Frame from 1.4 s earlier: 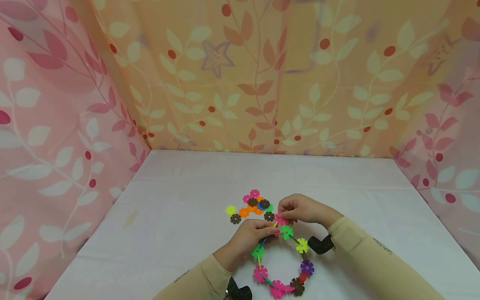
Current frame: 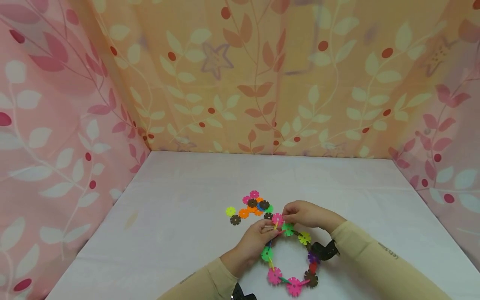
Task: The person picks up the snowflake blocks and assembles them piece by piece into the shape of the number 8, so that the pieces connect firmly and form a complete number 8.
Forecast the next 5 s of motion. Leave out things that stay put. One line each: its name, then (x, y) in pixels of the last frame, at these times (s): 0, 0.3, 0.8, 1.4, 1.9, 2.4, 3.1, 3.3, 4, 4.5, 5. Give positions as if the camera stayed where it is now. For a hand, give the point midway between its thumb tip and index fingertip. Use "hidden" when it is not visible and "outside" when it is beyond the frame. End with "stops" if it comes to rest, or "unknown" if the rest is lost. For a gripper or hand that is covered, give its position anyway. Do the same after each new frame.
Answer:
ring of multicolored snowflake blocks: (290, 257) (299, 260) (310, 253) (313, 250) stops
brown snowflake block: (269, 217) (269, 217) (269, 217) (269, 217) (270, 217) (269, 218) (270, 218) (271, 220) (273, 223) stops
left hand: (278, 229) (284, 234) (283, 234) (266, 219) (269, 220) (270, 221) (269, 221) (269, 223) (270, 224) (273, 227) (243, 211)
right hand: (284, 222) (283, 222) (283, 231) (285, 233) (284, 231) (280, 232) (281, 232) (280, 233) (280, 226) stops

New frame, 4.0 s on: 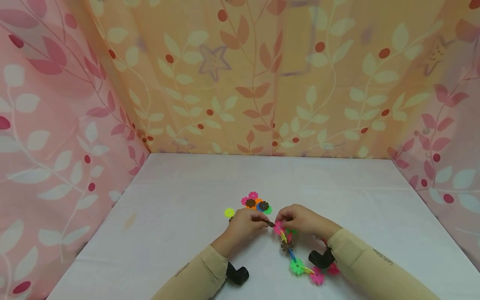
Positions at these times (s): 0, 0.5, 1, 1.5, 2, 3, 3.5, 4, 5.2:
brown snowflake block: (271, 224) (272, 226) (272, 224) (274, 226) (273, 223) (271, 223) (268, 220) (267, 220) (272, 213)
yellow snowflake block: (229, 213) (229, 213) (230, 213) (230, 212) (231, 213) (238, 210) (259, 217) (259, 217) (264, 211)
left hand: (269, 225) (271, 228) (242, 212) (228, 213) (227, 214) (235, 212) (255, 218) (256, 218) (234, 222)
right hand: (278, 227) (281, 230) (280, 227) (275, 232) (274, 229) (273, 229) (269, 227) (268, 227) (268, 217)

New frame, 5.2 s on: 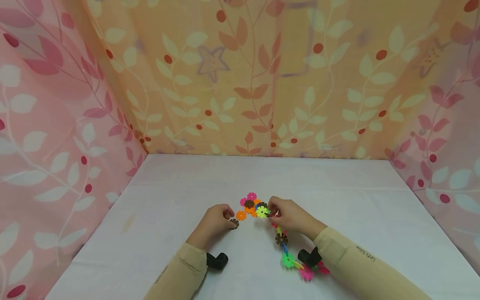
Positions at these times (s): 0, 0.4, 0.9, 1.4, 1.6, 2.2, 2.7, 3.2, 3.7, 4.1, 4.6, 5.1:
pink snowflake block: (275, 224) (276, 224) (276, 223) (277, 223) (278, 222) (283, 221) (287, 220) stops
yellow snowflake block: (263, 212) (263, 211) (261, 211) (262, 211) (263, 212) (267, 207) (277, 204) (280, 202) (280, 203) (279, 204) hidden hidden
brown snowflake block: (234, 223) (239, 223) (250, 214) (253, 213) (255, 213) (258, 208) (268, 204) stops
orange snowflake block: (241, 215) (241, 215) hidden hidden hidden hidden (242, 215) (250, 211) (261, 205) stops
left hand: (233, 223) (236, 224) (249, 219) (252, 217) (253, 218) (255, 213) (241, 214) (248, 212) (258, 206) (258, 205) (259, 209) (277, 227)
right hand: (267, 218) (263, 214) (261, 214) (262, 214) (262, 215) (264, 210) (271, 207) (274, 206) (272, 207) (270, 210) (269, 211) (272, 207)

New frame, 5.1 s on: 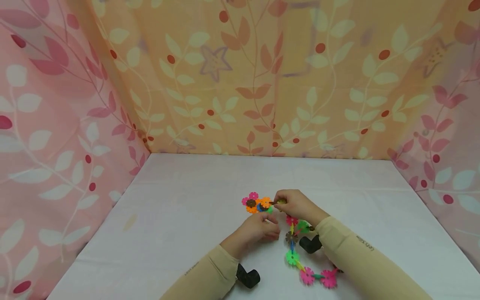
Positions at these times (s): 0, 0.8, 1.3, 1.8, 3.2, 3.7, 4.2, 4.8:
ring of multicolored snowflake blocks: (314, 251) (309, 256) (288, 254) (287, 257) (285, 263) stops
yellow snowflake block: hidden hidden (298, 207) (298, 210) (288, 212) stops
brown snowflake block: (273, 203) (286, 197) (295, 197) hidden hidden hidden hidden hidden
orange snowflake block: (265, 203) (278, 196) (289, 194) (291, 197) (280, 198) stops
brown snowflake block: (251, 203) (251, 203) (251, 203) (251, 202) (271, 199) stops
left hand: (278, 227) (285, 240) (273, 231) (248, 204) (268, 202) stops
right hand: (274, 207) (286, 202) (293, 196) (292, 199) (279, 201) stops

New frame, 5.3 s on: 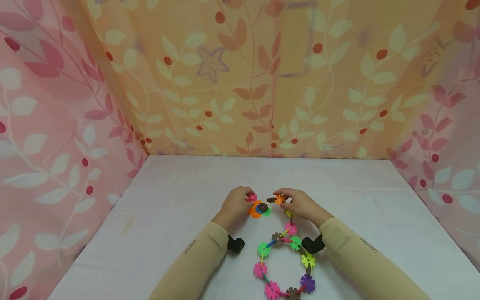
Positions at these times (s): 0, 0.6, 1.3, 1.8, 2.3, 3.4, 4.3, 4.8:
left hand: (253, 202) (264, 207) (271, 203) stops

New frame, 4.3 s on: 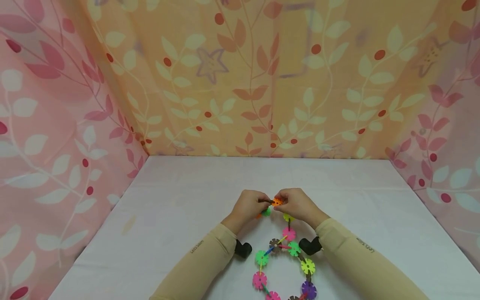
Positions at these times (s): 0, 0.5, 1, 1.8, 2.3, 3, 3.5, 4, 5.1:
orange snowflake block: hidden hidden hidden hidden hidden (251, 209) (251, 210) (262, 198) (264, 199)
left hand: (270, 205) (270, 205) (263, 203) (268, 203) (269, 203) (251, 210) (250, 208) (260, 198) (261, 199)

